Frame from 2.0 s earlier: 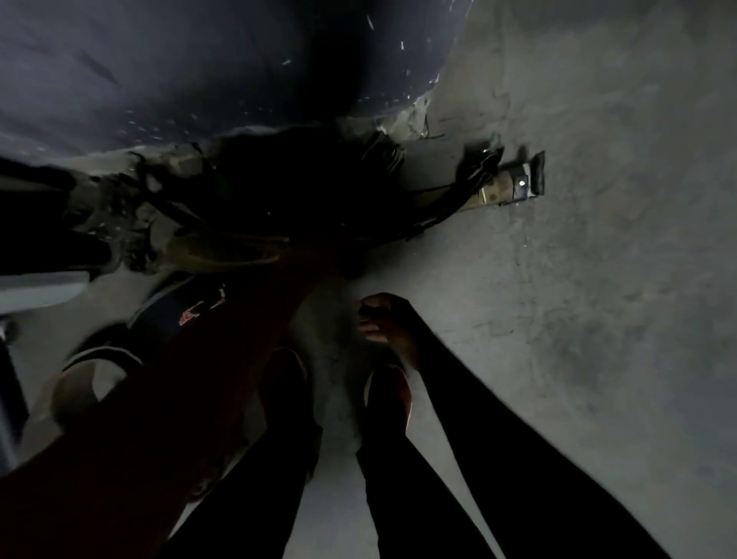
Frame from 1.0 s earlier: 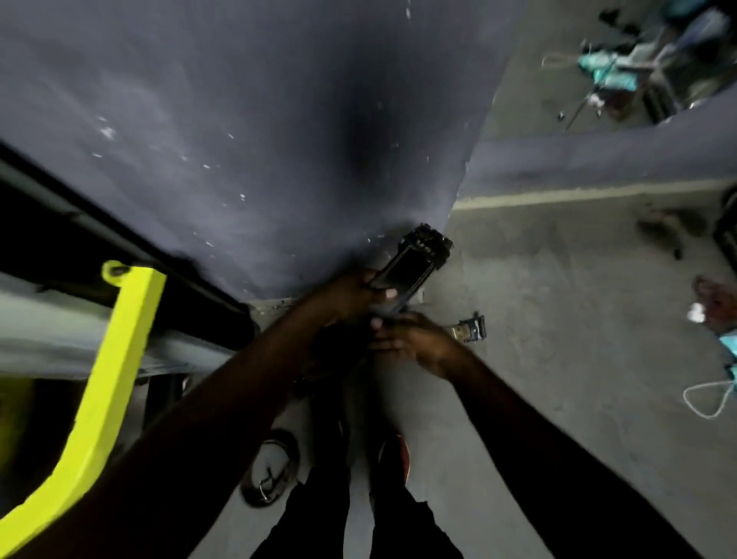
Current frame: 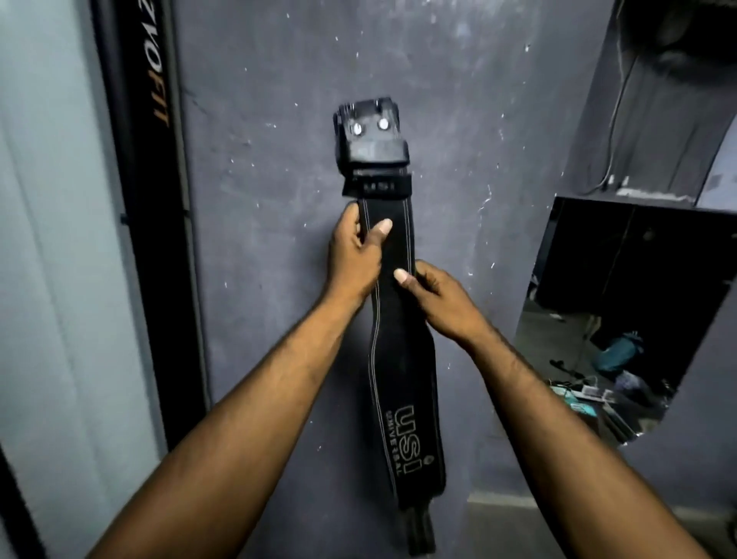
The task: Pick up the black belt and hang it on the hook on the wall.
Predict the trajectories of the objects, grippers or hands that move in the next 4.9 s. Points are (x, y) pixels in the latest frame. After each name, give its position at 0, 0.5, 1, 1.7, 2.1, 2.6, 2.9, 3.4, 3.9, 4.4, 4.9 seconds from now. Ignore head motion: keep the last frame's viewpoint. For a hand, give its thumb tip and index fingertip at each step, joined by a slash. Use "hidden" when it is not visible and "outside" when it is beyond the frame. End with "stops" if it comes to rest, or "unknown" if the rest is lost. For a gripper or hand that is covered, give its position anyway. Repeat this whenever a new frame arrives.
black leather USI weightlifting belt: (403, 375) (413, 359) (431, 345) (430, 337) (413, 333) (409, 333) (411, 326) (399, 325) (393, 330) (415, 346) (420, 337)
left hand: (384, 223)/(379, 218) (400, 212)/(379, 192) (411, 209)/(391, 194) (405, 197)/(377, 182) (387, 195)/(362, 177) (391, 190)/(365, 169) (391, 182)/(364, 163) (381, 181)/(357, 162) (381, 184)/(374, 165) (437, 215)/(433, 196) (436, 271)/(438, 258)
right hand: (394, 270)/(411, 290) (409, 268)/(407, 291) (434, 294)/(432, 295) (441, 344)/(439, 336) (424, 366)/(423, 354) (424, 392)/(421, 378) (426, 401)/(423, 386) (420, 431)/(417, 407) (415, 440)/(416, 446) (434, 230)/(435, 203) (472, 203)/(480, 184)

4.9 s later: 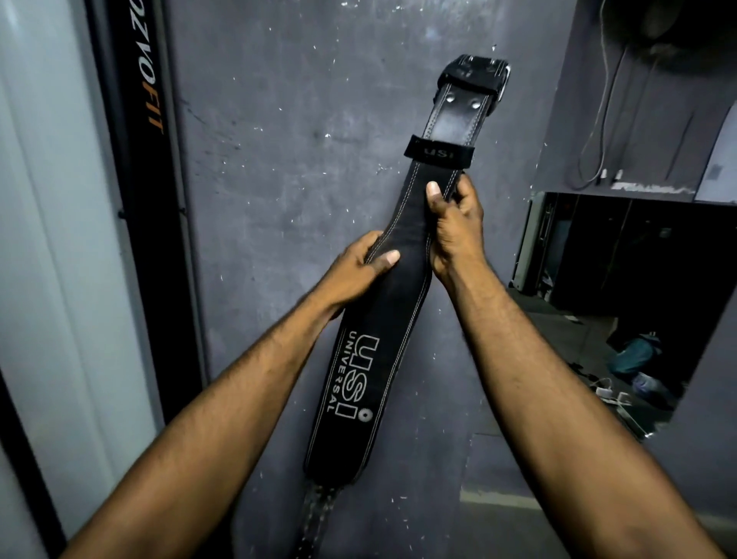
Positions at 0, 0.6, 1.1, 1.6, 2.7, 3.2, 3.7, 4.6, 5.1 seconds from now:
black leather USI weightlifting belt: (380, 317) (392, 318) (396, 309) (405, 309) (382, 361) (377, 403) (335, 402) (373, 334) (411, 237)
left hand: (394, 255)/(398, 244) (392, 310)/(386, 285) (382, 340)/(378, 309) (381, 376)/(382, 345) (382, 195)/(391, 217) (381, 197)/(369, 211) (372, 209)/(353, 198) (394, 206)/(375, 176) (432, 67)/(412, 28)
right hand: (425, 192)/(431, 173) (436, 199)/(443, 179) (438, 190)/(444, 171) (447, 188)/(454, 168) (392, 248)/(392, 227) (390, 212)/(392, 215) (377, 238)/(398, 191) (398, 223)/(413, 179) (437, 88)/(463, 20)

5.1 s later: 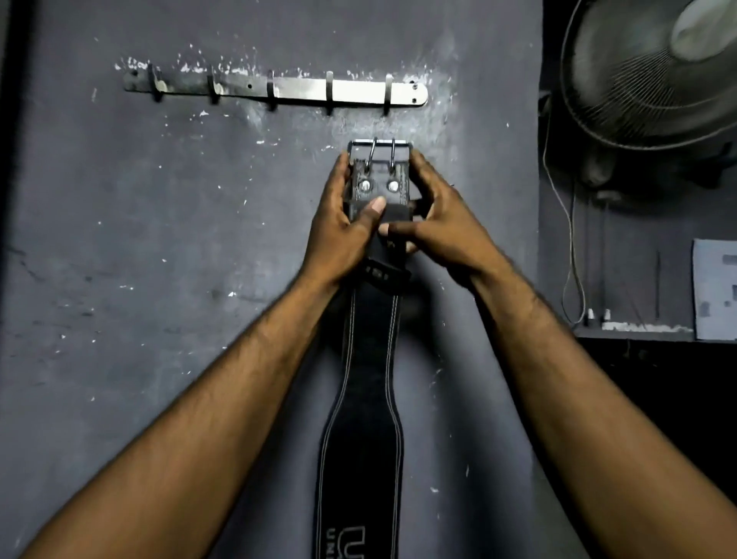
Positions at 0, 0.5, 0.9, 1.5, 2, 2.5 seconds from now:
black leather USI weightlifting belt: (360, 467) (370, 391) (371, 407) (385, 406) (391, 401) (393, 398)
left hand: (373, 207)/(343, 163) (390, 114)/(367, 100) (372, 175)/(353, 154) (361, 356)/(357, 335) (362, 388)/(338, 406) (366, 466)/(336, 463)
right hand: (383, 233)/(410, 154) (394, 146)/(390, 98) (384, 201)/(403, 169) (375, 350)/(383, 355) (379, 370)/(401, 374) (381, 454)/(413, 469)

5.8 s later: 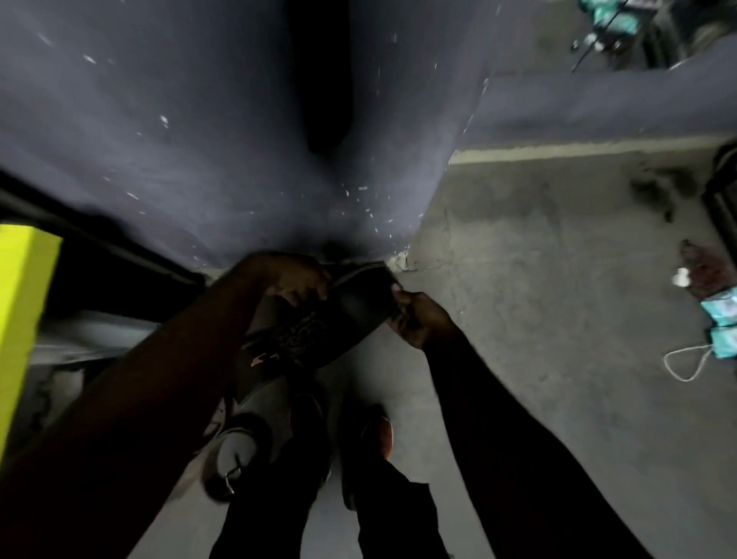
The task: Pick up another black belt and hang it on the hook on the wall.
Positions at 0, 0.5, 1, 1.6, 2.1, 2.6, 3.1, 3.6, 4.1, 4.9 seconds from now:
black leather USI weightlifting belt: (336, 313) (306, 441) outside hidden hidden hidden hidden hidden hidden hidden
left hand: (331, 304)/(335, 295) (308, 297)/(327, 274) unknown
right hand: (387, 287)/(385, 288) (357, 227)/(349, 284) unknown

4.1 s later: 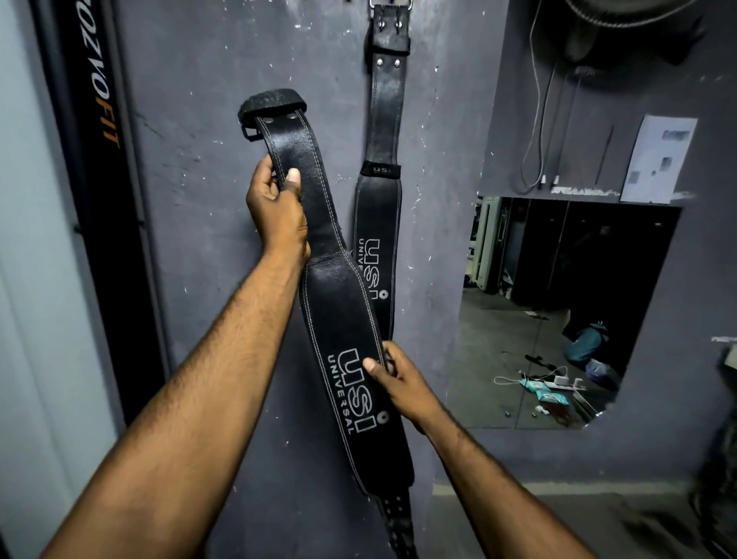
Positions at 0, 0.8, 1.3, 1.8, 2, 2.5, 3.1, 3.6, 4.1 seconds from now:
black leather USI weightlifting belt: (342, 320) (348, 335) (335, 363) (346, 369) (358, 360) (361, 349) (360, 362) (353, 367) (345, 413)
left hand: (301, 183)/(286, 166) (339, 192)/(342, 177) (359, 219)/(367, 202) (369, 286)/(362, 284) (365, 317)/(370, 302) (359, 348)/(359, 316) (348, 404)/(351, 376) (337, 435)/(339, 422) (348, 234)/(354, 249)
right hand: (366, 361)/(363, 353) (360, 304)/(356, 304) (361, 253)/(364, 228) (375, 249)/(391, 232) (388, 237)/(405, 222) (406, 245)/(416, 230) (397, 253)/(410, 236) (378, 255)/(395, 241) (353, 302)/(352, 277)

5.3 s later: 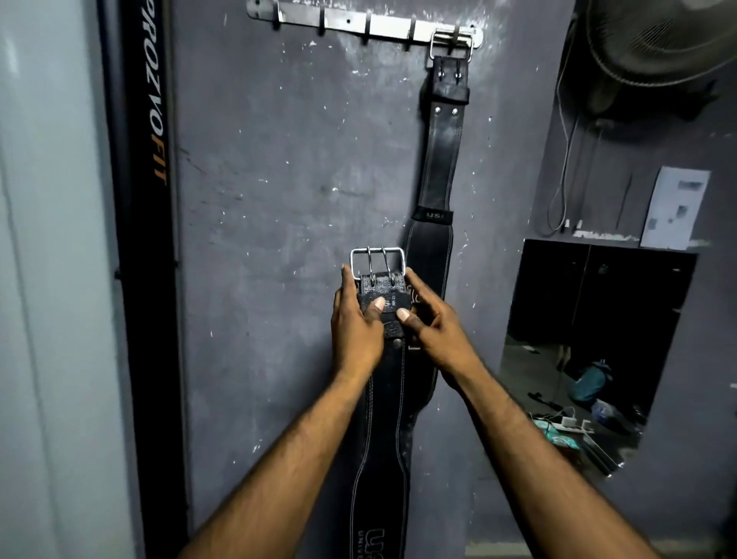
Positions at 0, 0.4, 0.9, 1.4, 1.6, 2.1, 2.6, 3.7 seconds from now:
black leather USI weightlifting belt: (379, 490) (381, 361) (386, 259) (388, 264) stops
left hand: (375, 300)/(342, 265) (401, 197)/(382, 166) (412, 51)/(405, 44) (407, 67)/(398, 75) (402, 124)/(399, 134) (385, 246)/(383, 227) (379, 264)/(375, 252) (379, 345)/(372, 326)
right hand: (399, 313)/(406, 269) (412, 214)/(424, 179) (428, 62)/(418, 49) (413, 83)/(412, 72) (410, 129)/(412, 108) (386, 244)/(394, 228) (392, 273)/(397, 262) (386, 351)/(393, 345)

